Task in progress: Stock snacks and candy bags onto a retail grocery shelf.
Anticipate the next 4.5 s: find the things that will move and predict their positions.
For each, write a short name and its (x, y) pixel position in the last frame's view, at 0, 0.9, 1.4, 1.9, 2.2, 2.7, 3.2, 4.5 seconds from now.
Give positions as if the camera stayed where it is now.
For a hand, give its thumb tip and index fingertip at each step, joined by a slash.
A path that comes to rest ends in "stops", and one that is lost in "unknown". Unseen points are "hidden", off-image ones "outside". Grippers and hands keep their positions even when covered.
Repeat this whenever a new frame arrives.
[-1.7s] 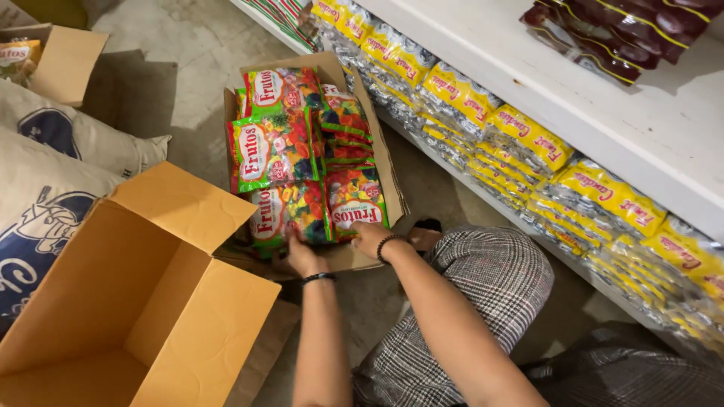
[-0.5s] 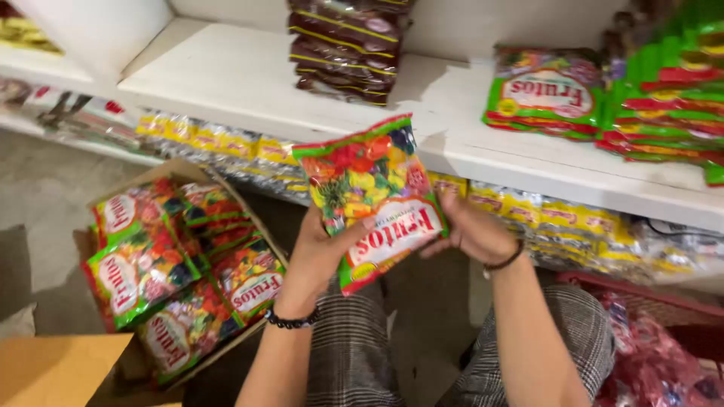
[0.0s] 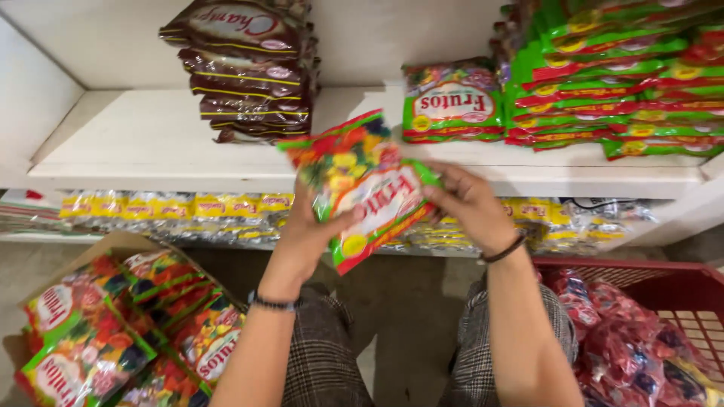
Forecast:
Frutos candy bag: (360, 190) (449, 83) (461, 95) stops
Frutos candy bag: (158, 387) (158, 387) (158, 387) (158, 387) (158, 387) (158, 387) (158, 387) (250, 317)
cardboard box of candy bags: (130, 333) (130, 333) (130, 333) (130, 333) (159, 345) (178, 333) (208, 338) (174, 325)
left hand: (359, 208)/(326, 158) (422, 97)/(410, 71) (361, 175)/(352, 152) (246, 383)/(240, 375) outside outside (298, 402)/(296, 399) (234, 351)/(228, 335)
right hand: (427, 187)/(419, 170) (469, 130)/(486, 105) (456, 131)/(452, 126) (251, 352)/(239, 350) (284, 394)/(265, 377) (291, 350)/(295, 350) (321, 320)/(325, 319) (325, 280)/(334, 235)

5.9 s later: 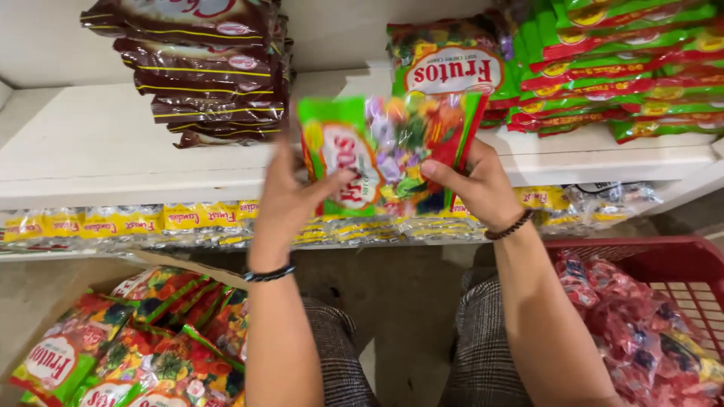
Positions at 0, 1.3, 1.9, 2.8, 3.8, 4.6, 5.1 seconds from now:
Frutos candy bag: (387, 155) (391, 180) (375, 140) (436, 58) (425, 64) (446, 49) (446, 49)
left hand: (351, 173)/(326, 137) (378, 168)/(368, 150) (360, 160)/(332, 121) (416, 43)/(395, 21) unknown
right hand: (428, 170)/(427, 160) (406, 174)/(411, 140) (424, 163)/(431, 118) (473, 110)/(497, 69) (456, 115)/(488, 78) (469, 125)/(464, 112) (185, 381)/(175, 371)

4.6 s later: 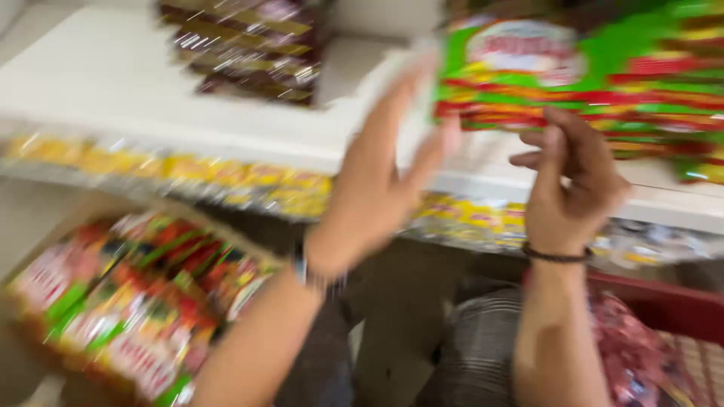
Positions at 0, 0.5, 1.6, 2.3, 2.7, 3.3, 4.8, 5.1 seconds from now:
Frutos candy bag: (141, 343) (141, 343) (159, 280) (345, 247) (519, 94) (547, 16) hidden hidden
Frutos candy bag: (102, 311) (102, 311) (102, 311) (102, 311) (102, 311) (102, 311) (102, 311) (139, 343)
left hand: (447, 134)/(420, 70) (195, 358)/(188, 347) (99, 319)/(88, 309) (334, 254)/(321, 206) (474, 113)/(450, 35) (480, 41)/outside (187, 387)/(173, 370) (141, 397)/(112, 398)
right hand: (549, 135)/(547, 119) (186, 337)/(178, 324) (241, 275)/(236, 243) (398, 253)/(401, 177) (572, 148)/(618, 94) (565, 89)/(586, 50) (113, 404)/(116, 380) (183, 342)/(166, 315)

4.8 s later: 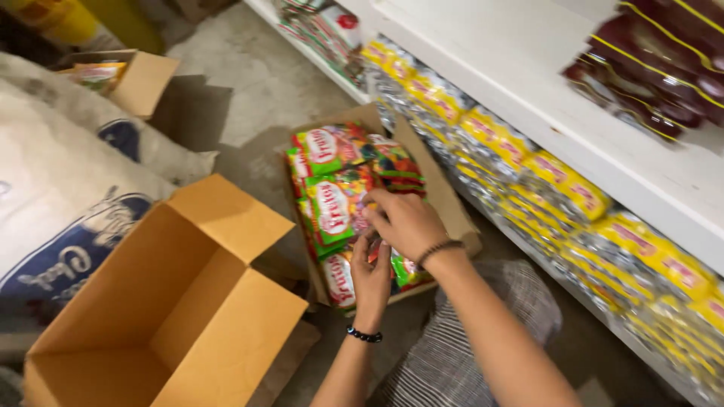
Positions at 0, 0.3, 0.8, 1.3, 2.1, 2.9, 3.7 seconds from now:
Frutos candy bag: (339, 207) (339, 202) (346, 204) (380, 212) (650, 241) (607, 253) (604, 286)
left hand: (387, 242)/(381, 226) (340, 231)/(322, 220) (329, 223)/(313, 216) (374, 266)/(374, 250) (650, 268)/(646, 241) (625, 266)/(623, 240) (617, 272)/(616, 246)
right hand: (369, 212)/(370, 201) (375, 218)/(376, 193) (375, 238)/(381, 216) (401, 209)/(400, 199) outside (660, 308)/(697, 263) (665, 290)/(682, 258)

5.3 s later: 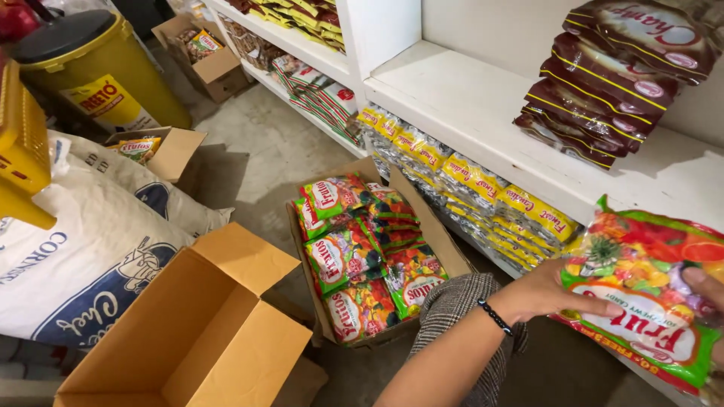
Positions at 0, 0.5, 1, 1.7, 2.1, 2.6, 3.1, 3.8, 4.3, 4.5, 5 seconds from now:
Frutos candy bag: (643, 292) (635, 294) (644, 290) (647, 287) (649, 273) (648, 274) (627, 278) (611, 290) (613, 305) (618, 313) (639, 293)
left hand: (609, 306)/(607, 273) (605, 310)/(608, 283) (607, 306)/(608, 280) (606, 307)/(606, 281) (603, 295)/(602, 275) (602, 296)/(601, 275) (586, 299)/(585, 276) (554, 265)/(558, 251) (539, 264)/(537, 258) (540, 261)/(538, 262) (594, 307)/(590, 274)

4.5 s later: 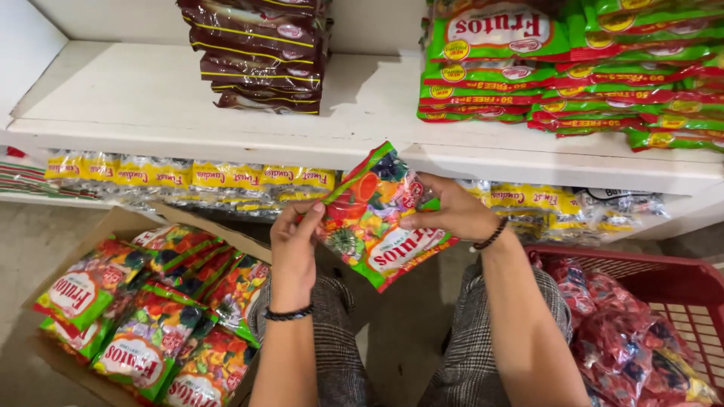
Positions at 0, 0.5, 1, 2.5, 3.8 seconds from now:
Frutos candy bag: (380, 217) (377, 197) (456, 35) (365, 40) (365, 40)
Frutos candy bag: (241, 296) (241, 296) (241, 296) (241, 296) (263, 306)
left hand: (319, 208)/(318, 209) (364, 224)/(354, 196) (418, 52)/(404, 18) (332, 111)/(302, 74) (236, 342)/(231, 343)
right hand: (404, 226)/(395, 185) (407, 204)/(402, 163) (486, 83)/(505, 38) (348, 83)/(341, 60) (277, 342)/(271, 337)

